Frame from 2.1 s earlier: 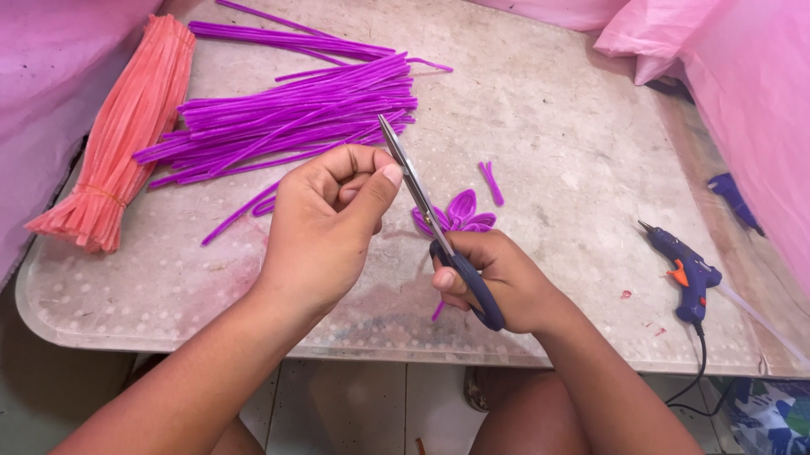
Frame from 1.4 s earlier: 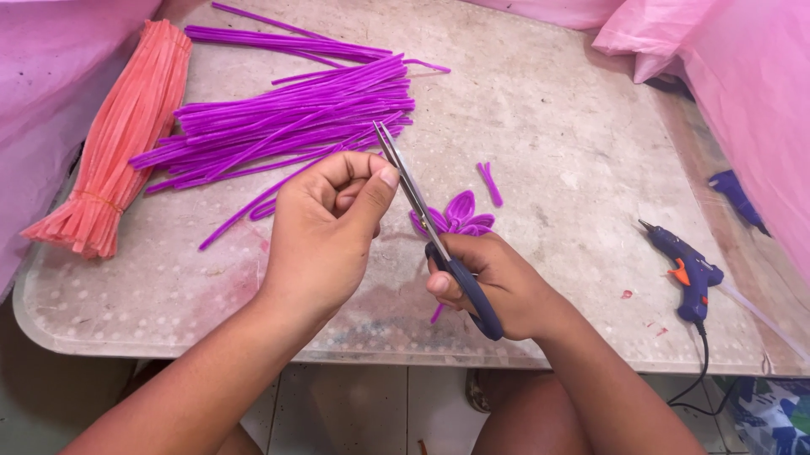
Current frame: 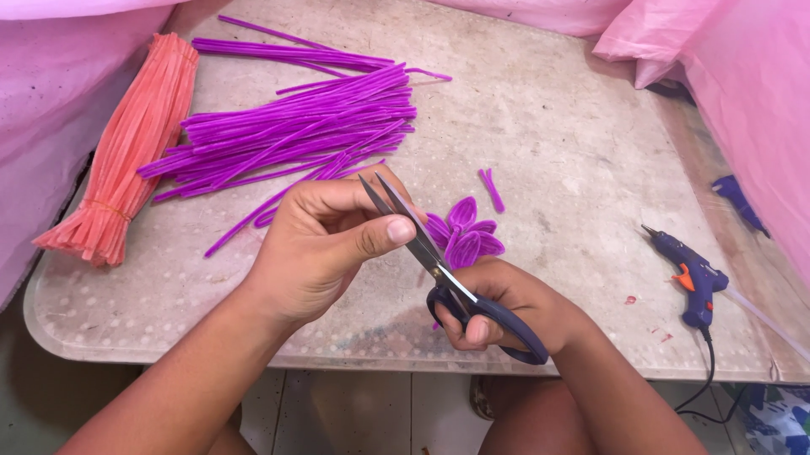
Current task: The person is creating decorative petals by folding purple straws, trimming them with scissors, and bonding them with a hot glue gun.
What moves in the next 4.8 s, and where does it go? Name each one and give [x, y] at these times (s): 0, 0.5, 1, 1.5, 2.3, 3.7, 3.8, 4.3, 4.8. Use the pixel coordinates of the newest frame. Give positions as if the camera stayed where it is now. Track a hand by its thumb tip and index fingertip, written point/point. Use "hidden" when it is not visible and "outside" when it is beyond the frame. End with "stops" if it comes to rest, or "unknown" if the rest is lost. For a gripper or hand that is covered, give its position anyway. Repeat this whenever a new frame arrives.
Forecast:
scissors with dark handles: [437, 270] [435, 273] [444, 265] [441, 259] [527, 263] [719, 249] [757, 266] [798, 233] [713, 190]
left hand: [410, 229]/[414, 224] [412, 232]/[425, 220] [411, 225]/[426, 222] [412, 208]/[410, 220] [352, 148]/[355, 176] [523, 252]/[516, 254] [575, 281]/[562, 282] [575, 232]/[595, 238] [513, 249]/[528, 259]
right hand: [467, 332]/[469, 337] [460, 333]/[480, 340] [485, 324]/[472, 333] [489, 314]/[469, 325] [582, 309]/[540, 324] [775, 313]/[639, 311] [795, 340]/[674, 329] outside/[663, 299] [764, 242]/[601, 262]

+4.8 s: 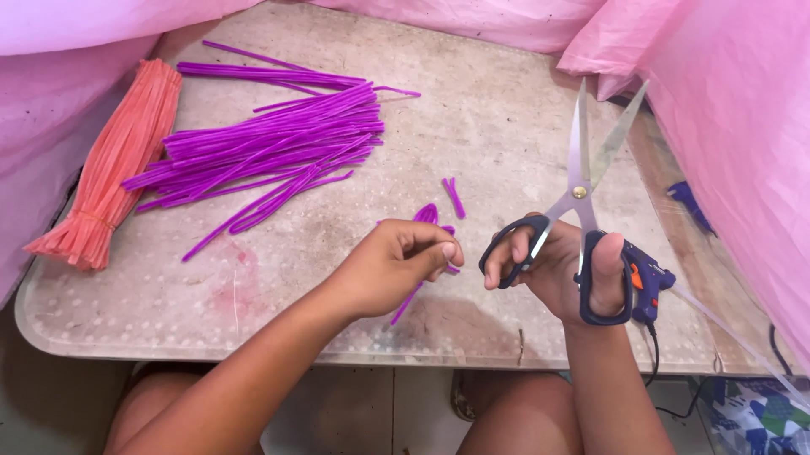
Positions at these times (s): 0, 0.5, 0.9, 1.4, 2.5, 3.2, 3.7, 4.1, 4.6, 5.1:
scissors with dark handles: hidden hidden hidden [505, 216] [517, 223] [537, 256] stops
blue hot glue gun: [645, 272] [645, 272] [645, 272] [645, 272] [645, 272] [644, 269] [685, 190] [583, 210] [573, 214] [524, 207]
purple petal with stem: [427, 214] [427, 214] [427, 214] [427, 214] [427, 214] [430, 207] [433, 203] [425, 201] [384, 172] [326, 187]
left hand: [450, 248]/[463, 257] [387, 198]/[401, 213] [295, 147]/[318, 154] [200, 175]/[208, 176] [312, 221]/[313, 218] [447, 239]/[444, 224] [438, 245]/[440, 220] [435, 244]/[429, 229] [361, 190]/[361, 163] [305, 203]/[306, 179]
right hand: [629, 236]/[515, 258] [614, 232]/[501, 253] [600, 219]/[497, 239] [517, 230]/[569, 254] [534, 264]/[555, 258] [633, 294]/[656, 305] [663, 233]/[683, 220] [588, 229]/[554, 232] [622, 210]/[548, 261] [552, 209]/[511, 269]

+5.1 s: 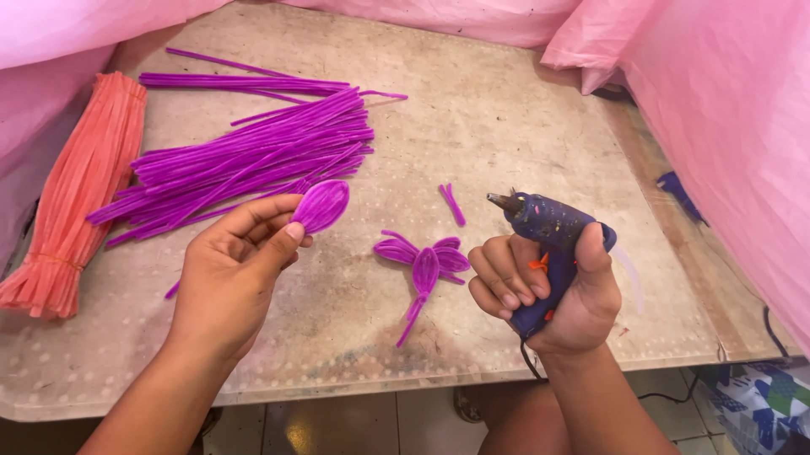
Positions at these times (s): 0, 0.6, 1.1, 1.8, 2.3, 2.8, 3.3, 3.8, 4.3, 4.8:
blue hot glue gun: [554, 227] [562, 229] [532, 233] [535, 226] [510, 213] [491, 227] [489, 226] [488, 229] [466, 226] [543, 225]
purple petal with stem: [321, 206] [356, 202] [364, 181] [386, 184] [529, 360] [574, 358] [559, 339] [564, 339] [538, 310] [367, 204]
left hand: [303, 229]/[301, 201] [334, 228]/[334, 194] [351, 214]/[349, 194] [386, 220]/[378, 211] [510, 402]/[506, 385] [558, 399]/[557, 386] [552, 377]/[559, 360] [557, 375]/[571, 352] [530, 351]/[545, 327] [381, 239]/[383, 230]
right hand: [593, 231]/[545, 295] [595, 238]/[533, 284] [552, 234]/[510, 284] [544, 222]/[518, 278] [494, 239]/[490, 228] [461, 241]/[482, 216] [462, 235]/[479, 215] [462, 235]/[481, 215] [446, 235]/[459, 227] [541, 234]/[514, 254]

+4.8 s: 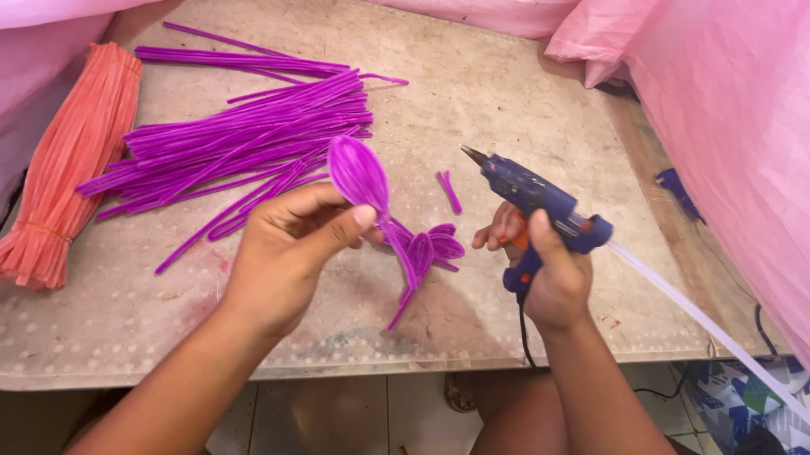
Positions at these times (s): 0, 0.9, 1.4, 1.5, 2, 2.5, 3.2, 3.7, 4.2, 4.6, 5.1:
blue hot glue gun: [538, 202] [531, 250] [529, 249] [529, 250] [528, 249] [523, 251] [524, 253] [525, 255] [523, 254] [518, 256] [524, 245]
purple petal with stem: [359, 178] [386, 220] [395, 224] [395, 224] [398, 227] [390, 220] [389, 216] [385, 214] [381, 213] [379, 212] [370, 207]
left hand: [373, 215]/[376, 206] [403, 265]/[405, 237] [411, 270]/[419, 243] [412, 271]/[417, 242] [414, 271]/[419, 244] [407, 266]/[415, 241] [409, 262]/[416, 239] [407, 265]/[414, 241] [403, 265]/[408, 238] [401, 263]/[406, 238] [388, 261]/[393, 233]
right hand: [536, 215]/[508, 236] [558, 275]/[513, 301] [553, 277]/[511, 303] [550, 275]/[510, 303] [550, 275]/[508, 302] [543, 277]/[504, 305] [543, 279]/[506, 308] [542, 278]/[505, 304] [539, 280]/[504, 305] [535, 279]/[501, 306] [537, 267]/[507, 293]

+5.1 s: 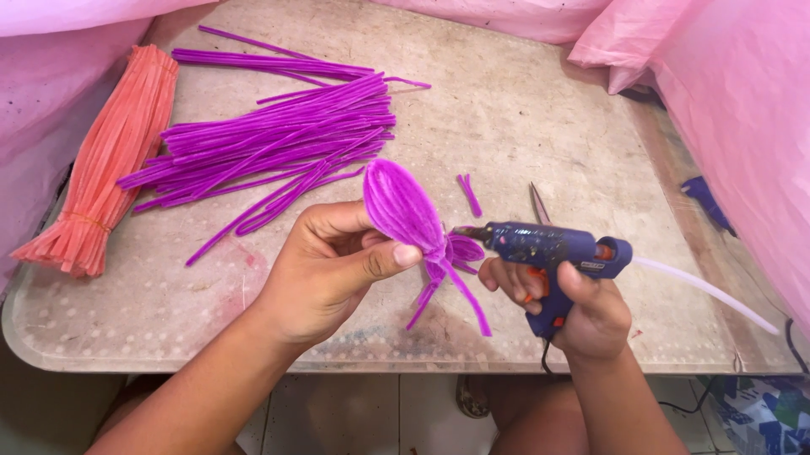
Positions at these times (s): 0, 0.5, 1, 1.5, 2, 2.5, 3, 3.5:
blue hot glue gun: [552, 249] [572, 262] [568, 263] [571, 265] [571, 265] [571, 266] [566, 269] [553, 271]
purple petal with stem: [402, 207] [433, 238] [434, 239] [434, 240] [436, 241] [433, 239] [430, 234] [419, 223]
left hand: [418, 260]/[424, 233] [442, 285]/[452, 261] [443, 287]/[453, 265] [444, 290]/[456, 262] [445, 289]/[457, 263] [442, 290]/[455, 260] [441, 286]/[453, 254] [431, 272]/[442, 246]
right hand: [566, 270]/[533, 297] [595, 286]/[552, 312] [589, 285]/[551, 314] [593, 289]/[551, 312] [588, 290]/[551, 312] [591, 291]/[549, 313] [586, 295]/[549, 318] [569, 293]/[544, 318]

